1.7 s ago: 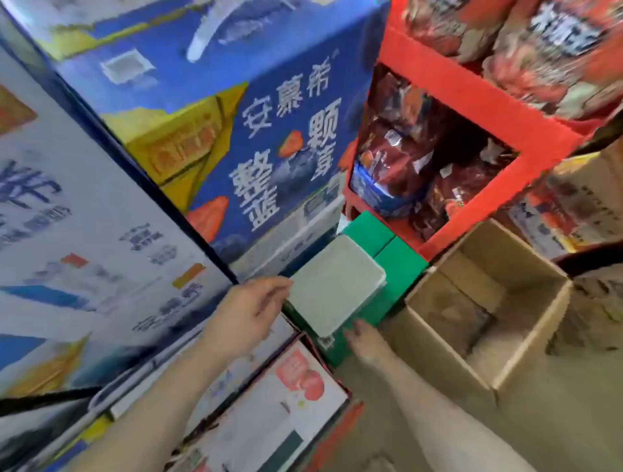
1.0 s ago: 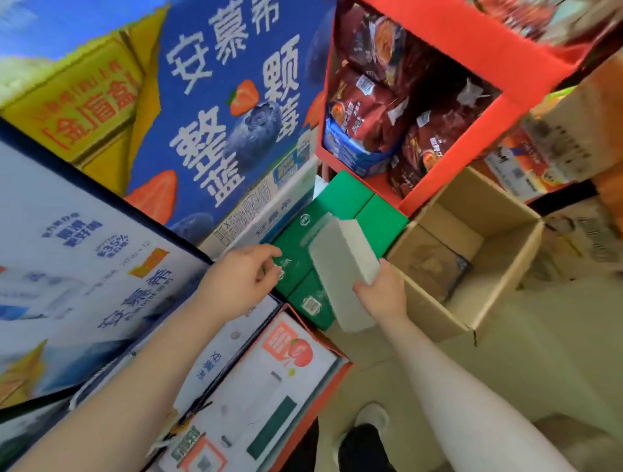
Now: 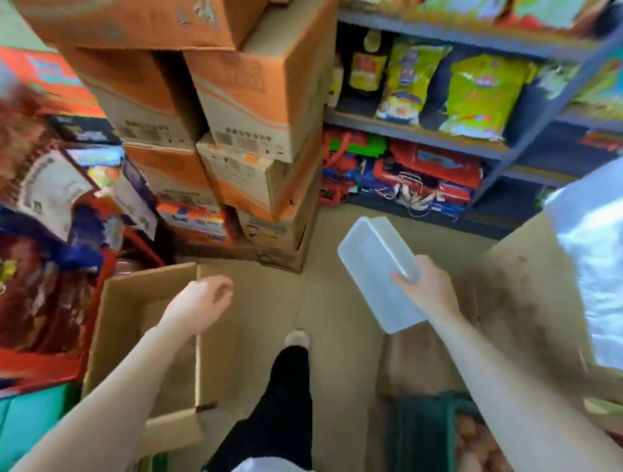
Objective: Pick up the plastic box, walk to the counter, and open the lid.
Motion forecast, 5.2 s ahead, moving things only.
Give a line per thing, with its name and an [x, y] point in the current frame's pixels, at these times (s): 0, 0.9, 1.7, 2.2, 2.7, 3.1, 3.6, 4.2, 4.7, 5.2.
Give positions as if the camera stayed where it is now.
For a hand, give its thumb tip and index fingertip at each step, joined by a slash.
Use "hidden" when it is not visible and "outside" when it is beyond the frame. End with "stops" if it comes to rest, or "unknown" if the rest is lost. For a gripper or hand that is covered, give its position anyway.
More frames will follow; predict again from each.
white plastic box: [383, 273] [537, 120] outside outside outside outside outside outside outside outside
clear plastic lid: [376, 277] [528, 125] outside outside outside outside outside outside outside outside
left hand: [230, 292]/[233, 285] [451, 81]/[452, 85] outside outside outside outside outside outside unknown
right hand: [392, 273]/[409, 268] [535, 144]/[546, 161] outside outside outside outside outside outside outside outside

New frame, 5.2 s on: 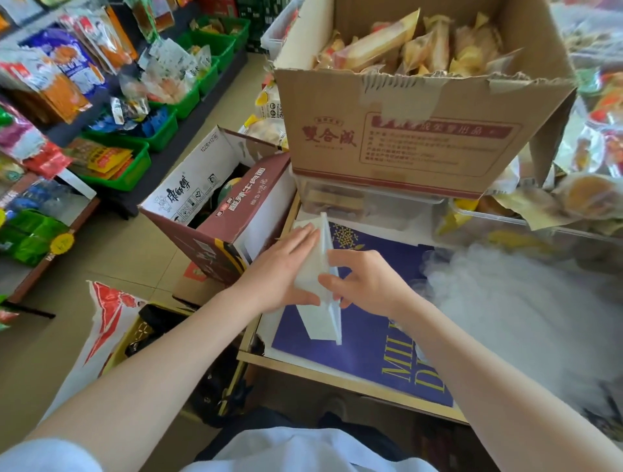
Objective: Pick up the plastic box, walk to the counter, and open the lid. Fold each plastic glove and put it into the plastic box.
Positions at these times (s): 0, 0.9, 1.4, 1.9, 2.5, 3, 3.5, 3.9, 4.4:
white plastic box: [315, 277] [318, 286] [326, 289] [311, 292] [325, 276] [331, 278] stops
clear plastic lid: [331, 277] [346, 284] [344, 308] [379, 253] [336, 218] stops
clear plastic glove: hidden hidden hidden hidden hidden hidden hidden [519, 325] [460, 282]
clear plastic glove: hidden hidden hidden hidden hidden hidden hidden [527, 332] [467, 292]
left hand: [324, 296]/[316, 222] [316, 318]/[322, 242] [304, 268]/[315, 228] [270, 279]/[275, 269] [277, 263]/[280, 265] [338, 275]/[343, 257] [444, 305]/[448, 292] [512, 294]/[505, 304] [442, 260]/[451, 270]
right hand: [324, 273]/[321, 263] [363, 234]/[354, 242] [376, 281]/[368, 283] [420, 267]/[411, 253] [391, 239]/[399, 226] [445, 337]/[468, 319] [499, 331]/[500, 342] [531, 315]/[528, 327] [492, 338]/[514, 278]

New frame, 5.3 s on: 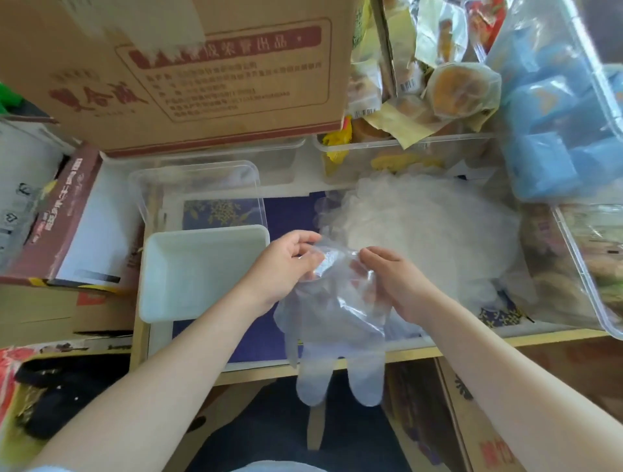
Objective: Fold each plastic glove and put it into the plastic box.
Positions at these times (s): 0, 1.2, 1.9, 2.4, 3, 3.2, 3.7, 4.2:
clear plastic glove: [333, 311] [364, 270] [326, 274] [312, 218] [276, 177] [279, 167] [258, 207] [206, 282]
clear plastic glove: [343, 316] [381, 269] [372, 252] [418, 223] [377, 250] [361, 249] [276, 247] [263, 267]
left hand: [322, 256]/[322, 237] [374, 234]/[370, 239] [327, 221]/[334, 238] [280, 179]/[295, 195] [239, 131]/[269, 136] [234, 142]/[261, 121] [267, 218]/[281, 189] [251, 251]/[260, 242]
right hand: [357, 253]/[352, 269] [390, 215]/[401, 216] [415, 206]/[412, 224] [456, 133]/[450, 138] [390, 138]/[390, 165] [372, 146]/[351, 158] [312, 155]/[282, 174] [261, 204]/[257, 175]

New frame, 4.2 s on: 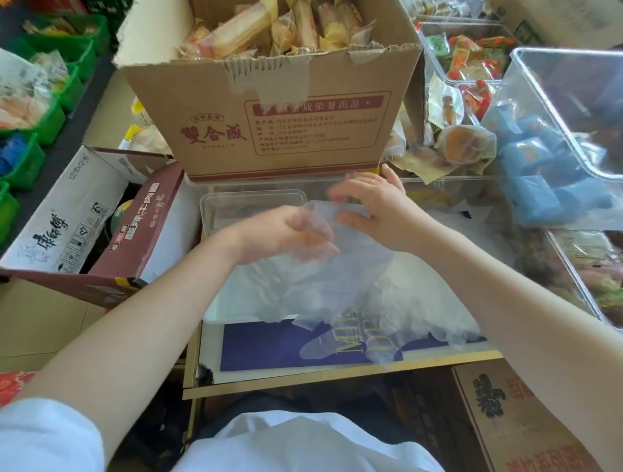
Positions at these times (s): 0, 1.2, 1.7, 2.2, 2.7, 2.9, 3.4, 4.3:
clear plastic glove: [292, 272] [325, 256] [367, 228] [360, 312] [280, 337] [269, 327] [263, 309] [328, 366]
clear plastic glove: [336, 263] [380, 251] [441, 290] [431, 302] [349, 340] [343, 336] [345, 310] [398, 337]
left hand: [335, 246]/[333, 244] [339, 220]/[338, 224] [316, 240]/[324, 243] [295, 314]/[304, 321] [243, 323]/[238, 328] [241, 310]/[230, 287] [249, 305]/[235, 274] [329, 341]/[309, 323]
right hand: [337, 213]/[331, 193] [381, 186]/[388, 198] [457, 235]/[457, 243] [401, 243]/[402, 265] [310, 279]/[317, 285] [308, 260]/[312, 260] [325, 227]/[328, 236] [335, 314]/[345, 306]

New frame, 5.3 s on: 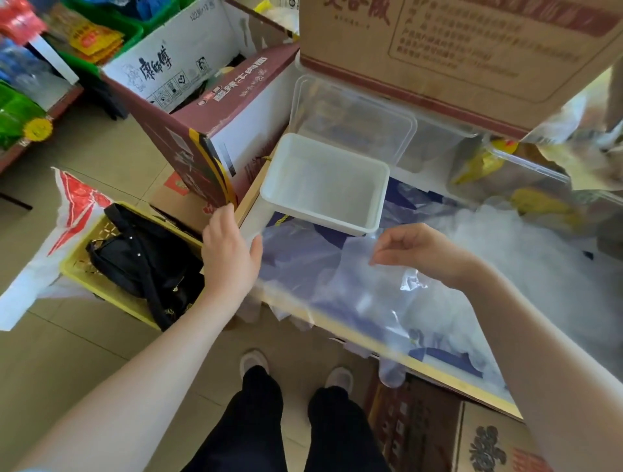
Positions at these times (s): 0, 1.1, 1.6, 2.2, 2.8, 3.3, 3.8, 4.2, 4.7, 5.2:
clear plastic glove: [375, 297] [331, 301] [292, 288] [296, 281] [313, 288] [313, 274] stops
clear plastic glove: hidden hidden hidden hidden hidden hidden [472, 277] [511, 288] [547, 267] [577, 256]
left hand: [259, 232]/[231, 204] [294, 272]/[316, 269] [245, 268]/[235, 253] [266, 258]/[253, 272] [276, 259]/[261, 271] [321, 298]/[323, 269] [396, 289]/[383, 274] [507, 260]/[481, 212] [519, 257]/[533, 261] [474, 248]/[477, 220]
right hand: [372, 261]/[374, 260] [347, 234]/[346, 214] [308, 242]/[307, 248] [305, 245]/[321, 252] [352, 289]/[358, 295] [377, 250]/[384, 244] [477, 282]/[476, 282] [548, 300]/[524, 295] [578, 262]/[568, 259] [620, 233]/[615, 221]

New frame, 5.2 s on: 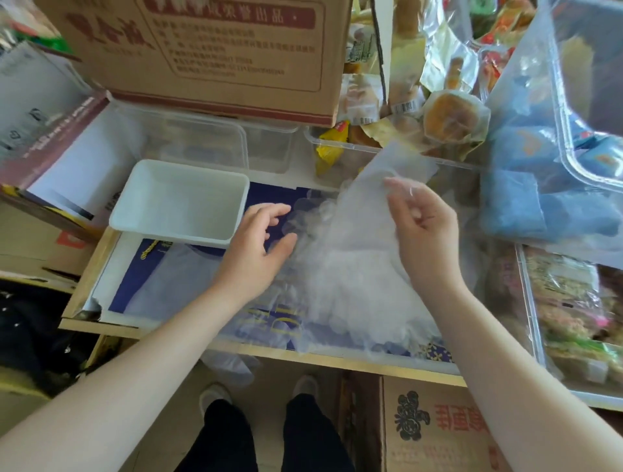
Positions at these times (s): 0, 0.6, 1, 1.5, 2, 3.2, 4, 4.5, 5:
clear plastic glove: [370, 219] [202, 308] [186, 314] [190, 309] [168, 312] [164, 312] [176, 304] stops
clear plastic glove: hidden hidden hidden hidden hidden hidden hidden [343, 269] [338, 243]
left hand: [295, 234]/[293, 208] [184, 287]/[206, 281] [150, 311]/[155, 306] [165, 326]/[173, 334] [129, 326]/[121, 319] [130, 344]/[123, 341] [123, 347]/[96, 321] [177, 336]/[173, 315] [328, 271]/[315, 242]
right hand: [393, 190]/[384, 182] [206, 265]/[199, 251] [192, 271]/[193, 280] [199, 252]/[204, 255] [180, 315]/[182, 284] [166, 341]/[170, 304] [208, 294]/[214, 260] [318, 293]/[339, 265] [355, 280]/[346, 268]

